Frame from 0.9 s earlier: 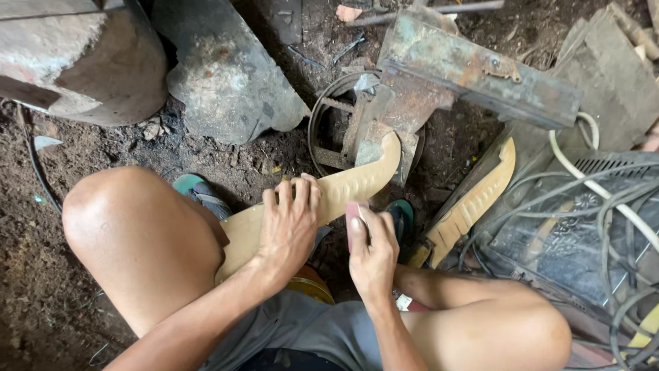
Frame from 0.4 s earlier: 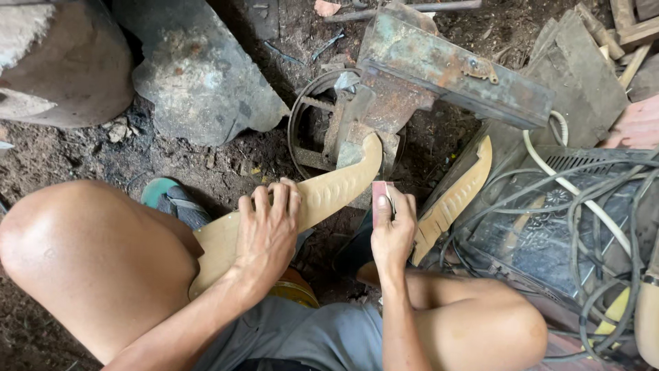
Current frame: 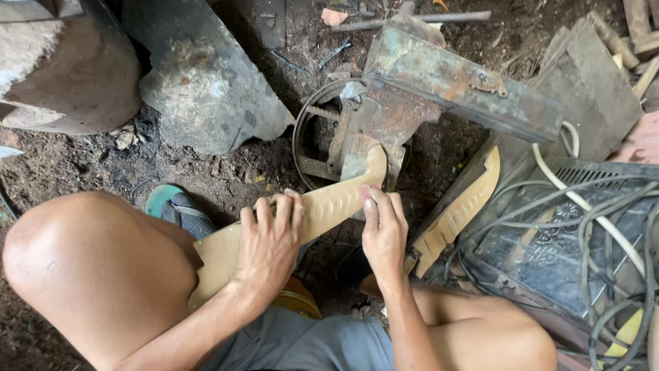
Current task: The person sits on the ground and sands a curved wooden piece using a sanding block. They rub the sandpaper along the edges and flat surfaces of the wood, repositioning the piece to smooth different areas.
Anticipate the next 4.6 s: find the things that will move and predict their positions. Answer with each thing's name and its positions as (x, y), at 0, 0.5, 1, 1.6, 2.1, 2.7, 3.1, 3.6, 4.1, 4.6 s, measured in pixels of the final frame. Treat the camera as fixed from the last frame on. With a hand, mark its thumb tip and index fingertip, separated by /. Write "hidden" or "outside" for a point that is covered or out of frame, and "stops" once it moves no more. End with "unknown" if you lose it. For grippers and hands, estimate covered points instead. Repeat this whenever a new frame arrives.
curved carved wooden sheath: (299, 220) (299, 217) (299, 214) (295, 214) (298, 217) (296, 217) (297, 217) (295, 220) (299, 213) (343, 157)
folded pink sandpaper: (368, 197) (388, 181) (374, 164) (391, 153) (379, 174) (378, 173) (372, 191) (370, 195) (380, 170) (383, 229)
left hand: (280, 232)/(289, 186) (282, 232)/(290, 190) (279, 235)/(290, 188) (280, 233)/(291, 184) (282, 230)/(289, 186) (280, 237)/(294, 187) (281, 236)/(292, 189) (279, 237)/(292, 192) (283, 240)/(293, 189) (347, 185)/(338, 174)
right hand: (370, 178)/(368, 167) (385, 189)/(386, 178) (374, 174)/(371, 164) (380, 173)/(377, 159) (375, 173)/(374, 157) (376, 176)/(373, 157) (373, 190)/(373, 170) (368, 197)/(367, 176) (378, 190)/(380, 173) (407, 239)/(380, 214)

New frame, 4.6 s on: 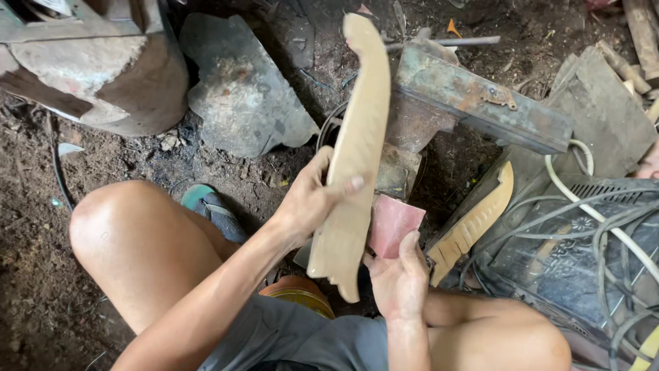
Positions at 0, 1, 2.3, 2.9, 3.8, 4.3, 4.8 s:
curved carved wooden sheath: (357, 155) (329, 103) (260, 211) (261, 217) (259, 214) stops
folded pink sandpaper: (394, 226) (338, 240) (362, 219) (372, 186) (369, 190) (371, 179) (364, 170)
left hand: (360, 179)/(352, 171) (297, 135)/(362, 145) (333, 204)/(331, 194) (332, 209)/(326, 199) (333, 204)/(328, 191) (331, 209)/(330, 200) (331, 204)/(327, 195)
right hand: (417, 235)/(392, 212) (329, 258)/(337, 223) (353, 234)/(362, 214) (364, 200)/(365, 179) (369, 190)/(367, 170) (362, 194)/(360, 177) (366, 180)/(359, 166)

